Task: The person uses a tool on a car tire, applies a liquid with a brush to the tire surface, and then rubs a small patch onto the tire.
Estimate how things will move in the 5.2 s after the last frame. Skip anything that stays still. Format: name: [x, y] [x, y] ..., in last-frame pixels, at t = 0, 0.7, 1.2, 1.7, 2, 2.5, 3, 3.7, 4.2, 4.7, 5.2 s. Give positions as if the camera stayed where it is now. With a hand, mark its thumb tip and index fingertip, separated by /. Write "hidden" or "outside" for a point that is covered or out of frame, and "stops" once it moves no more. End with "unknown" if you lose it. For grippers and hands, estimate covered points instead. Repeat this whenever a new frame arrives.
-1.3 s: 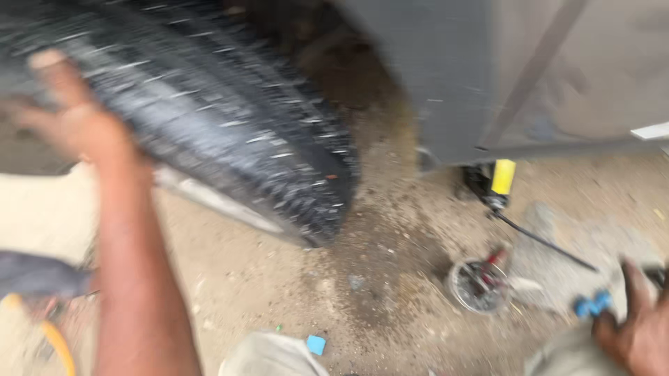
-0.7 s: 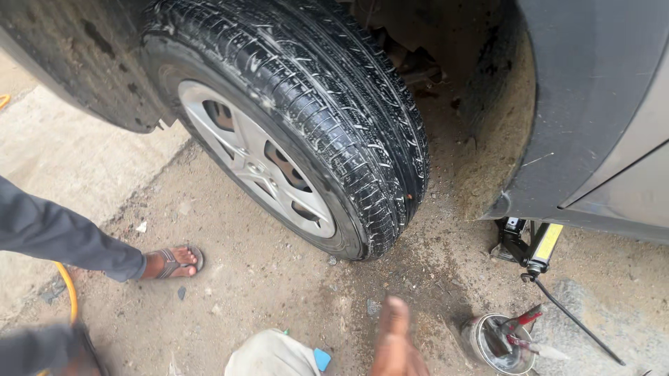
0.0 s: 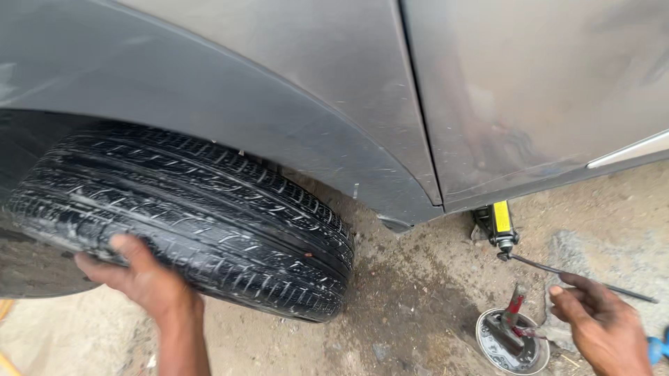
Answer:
paintbrush with worn red handle: [528, 333] [528, 333] [508, 325] [499, 327] [520, 322] [553, 313] [359, 232] [359, 244] [526, 303] [534, 328] [529, 332]
left hand: [122, 240]/[79, 263] [112, 258]/[84, 263] [117, 243]/[74, 259] [119, 235]/[73, 259] [129, 242]/[85, 253] [143, 227]/[96, 252] [149, 227]/[100, 254] [151, 232]/[102, 257] [151, 243]/[98, 259] [251, 356]/[241, 356] [273, 344]/[268, 339]
right hand: [552, 286]/[559, 274] [551, 296]/[549, 280] [498, 312]/[498, 287] [487, 335]/[490, 321] [504, 326]/[505, 319] [614, 300]/[592, 293] [407, 234]/[396, 220] [392, 255]/[386, 240] [570, 308]/[560, 298] [522, 320]/[529, 299] [412, 301]/[405, 289]

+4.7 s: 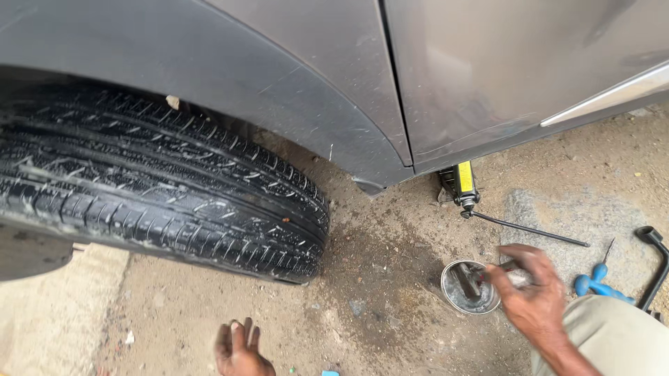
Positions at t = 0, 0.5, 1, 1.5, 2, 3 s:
red-handled tire pressure gauge with brass head: hidden hidden hidden outside [349, 306] [169, 152]
left hand: [233, 321]/[222, 322] [253, 309]/[248, 305] outside/[170, 375] outside [327, 332]/[326, 326] [235, 283]/[236, 278]
right hand: [481, 269]/[488, 250] [385, 257]/[379, 247] [338, 280]/[334, 264] [380, 309]/[381, 294] [379, 308]/[372, 283] [195, 197]/[158, 120]

